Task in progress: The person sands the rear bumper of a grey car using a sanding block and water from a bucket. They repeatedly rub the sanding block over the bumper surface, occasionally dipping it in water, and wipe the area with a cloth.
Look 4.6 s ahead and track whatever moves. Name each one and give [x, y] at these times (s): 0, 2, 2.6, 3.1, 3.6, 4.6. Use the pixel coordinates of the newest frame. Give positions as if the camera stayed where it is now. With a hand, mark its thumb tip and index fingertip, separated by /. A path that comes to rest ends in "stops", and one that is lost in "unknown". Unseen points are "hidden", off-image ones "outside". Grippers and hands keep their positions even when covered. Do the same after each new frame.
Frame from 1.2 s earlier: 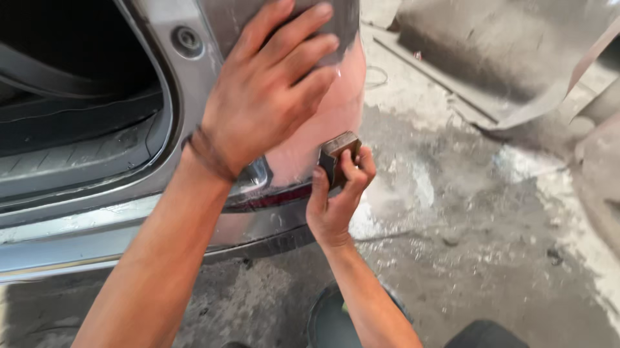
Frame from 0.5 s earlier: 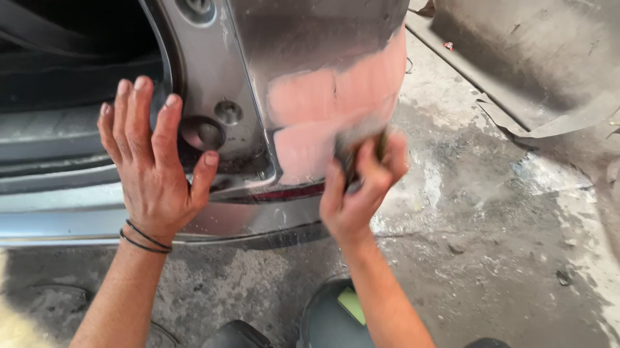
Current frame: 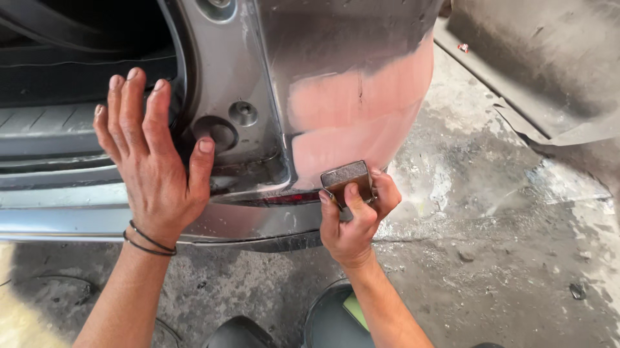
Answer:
black and brown sanding block: [348, 185] [326, 195] [373, 178] [397, 170] [394, 174] [351, 183]
right hand: [327, 173]/[362, 163] [316, 213]/[309, 210] [325, 193]/[317, 187] [351, 187]/[340, 185] [346, 187]/[320, 191] [307, 197]/[280, 201]

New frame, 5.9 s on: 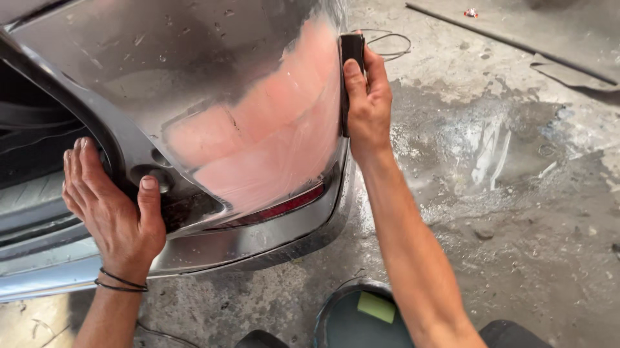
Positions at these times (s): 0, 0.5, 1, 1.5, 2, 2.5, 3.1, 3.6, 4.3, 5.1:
black and brown sanding block: [351, 77] [353, 80] [350, 93] [304, 176] [273, 194] [254, 193] [321, 123] [390, 127] [407, 263] [386, 259]
left hand: [154, 176]/[87, 146] [147, 178]/[78, 152] [137, 182]/[78, 154] [130, 179]/[68, 155] [133, 178]/[78, 154] [131, 173]/[78, 147] [138, 170]/[86, 144] [130, 188]/[72, 156] [382, 334]/[379, 347] [336, 92]/[341, 46]
right hand: [348, 61]/[343, 40] [348, 73]/[349, 53] [342, 99]/[352, 74] [289, 173]/[306, 151] [260, 188]/[261, 177] [242, 184]/[240, 167] [296, 140]/[317, 117] [401, 117]/[414, 88] [405, 251]/[408, 230] [383, 249]/[385, 226]

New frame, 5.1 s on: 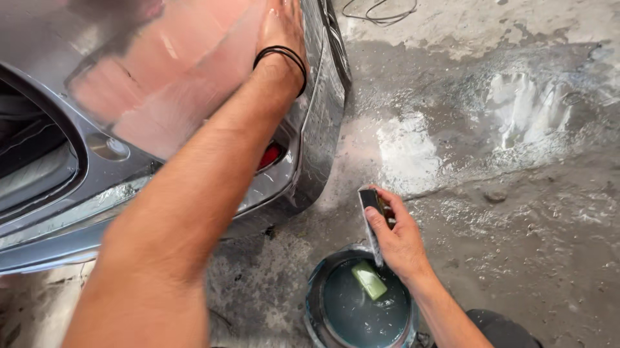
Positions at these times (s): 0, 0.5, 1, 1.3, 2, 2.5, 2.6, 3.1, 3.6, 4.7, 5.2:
black and brown sanding block: [373, 222] [385, 214] [395, 219] [404, 216] [390, 222] [366, 209] [350, 183] [294, 68] [264, 135] [239, 78] [264, 53]
left hand: [308, 54]/[306, 1] [273, 150]/[274, 74] [192, 197]/[196, 140] [252, 289]/[245, 250] [347, 292]/[338, 294] [170, 92]/[176, 41] [179, 97]/[185, 34] [207, 87]/[206, 32] outside unknown
right hand: [368, 212]/[372, 190] [377, 203]/[384, 184] [386, 206]/[394, 186] [396, 202]/[402, 182] [382, 212]/[389, 191] [357, 204]/[364, 179] [337, 185]/[346, 155] [286, 66]/[300, 43] [255, 113]/[285, 104] [240, 29]/[281, 36] [259, 26]/[288, 29]

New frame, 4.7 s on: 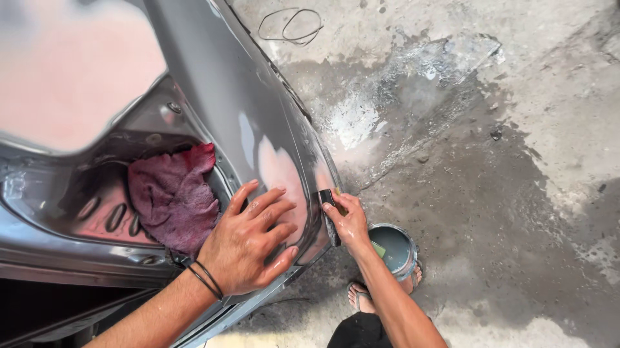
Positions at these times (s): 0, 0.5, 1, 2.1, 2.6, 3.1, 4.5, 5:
black and brown sanding block: [329, 213] [322, 188] [322, 179] [323, 250] [309, 268] [316, 263] [324, 257] [317, 257]
left hand: [291, 251]/[290, 231] [288, 250]/[291, 229] [286, 247]/[289, 226] [306, 239]/[306, 211] [315, 229]/[311, 202] [317, 225]/[309, 200] [301, 222]/[295, 202] [306, 225]/[300, 204]
right hand: [321, 193]/[330, 180] [315, 178]/[322, 166] [316, 180]/[323, 169] [323, 242]/[338, 234] [311, 257]/[326, 251] [317, 253]/[334, 246] [312, 258]/[327, 252] [312, 256]/[328, 251]

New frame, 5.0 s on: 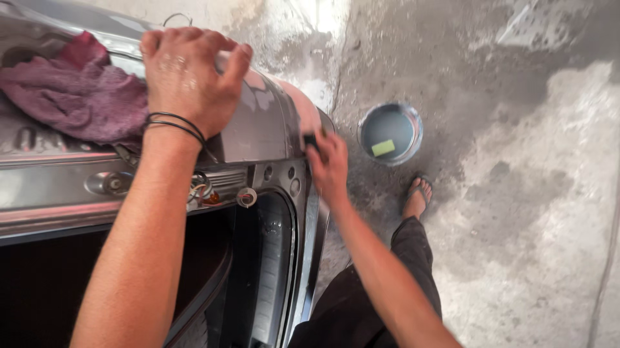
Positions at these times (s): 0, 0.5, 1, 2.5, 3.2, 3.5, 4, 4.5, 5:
black and brown sanding block: [313, 143] [318, 143] [319, 151] [314, 132] [312, 120] [304, 95] [305, 106] [312, 122] [314, 150]
left hand: [242, 51]/[227, 52] [261, 36]/[237, 42] [264, 37]/[240, 42] [244, 51]/[234, 50] [244, 62]/[231, 53] [244, 66]/[231, 53] [245, 70]/[230, 55] [247, 57]/[228, 44] [255, 42]/[237, 44]
right hand: [308, 146]/[316, 129] [309, 137]/[317, 126] [311, 144]/[319, 130] [309, 134]/[313, 120] [308, 126]/[312, 108] [303, 113]/[302, 98] [303, 121]/[304, 107] [303, 125]/[308, 108] [306, 138]/[316, 127]

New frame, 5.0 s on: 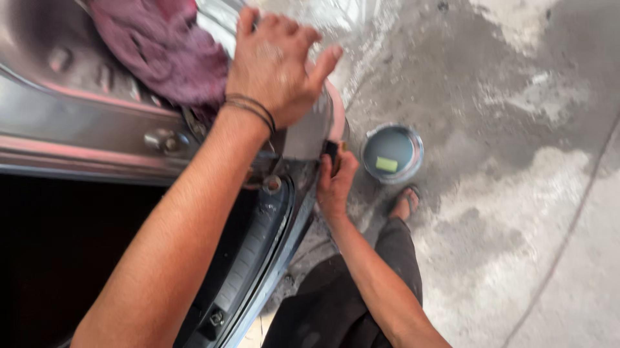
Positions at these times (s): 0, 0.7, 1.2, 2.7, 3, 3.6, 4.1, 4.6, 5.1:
black and brown sanding block: [332, 156] [343, 134] [330, 152] [329, 164] [329, 153] [341, 130] [335, 102] [307, 68] [299, 59]
left hand: [334, 51]/[311, 42] [325, 50]/[311, 42] [322, 49]/[309, 42] [311, 74]/[302, 55] [296, 74]/[299, 60] [306, 72]/[310, 49] [308, 77]/[304, 52] stops
right hand: [329, 143]/[341, 135] [330, 143]/[344, 132] [324, 152]/[336, 142] [323, 165]/[334, 149] [324, 154]/[337, 138] [333, 133]/[338, 116] [328, 102]/[327, 88] [301, 73]/[301, 60] [297, 68]/[296, 55]

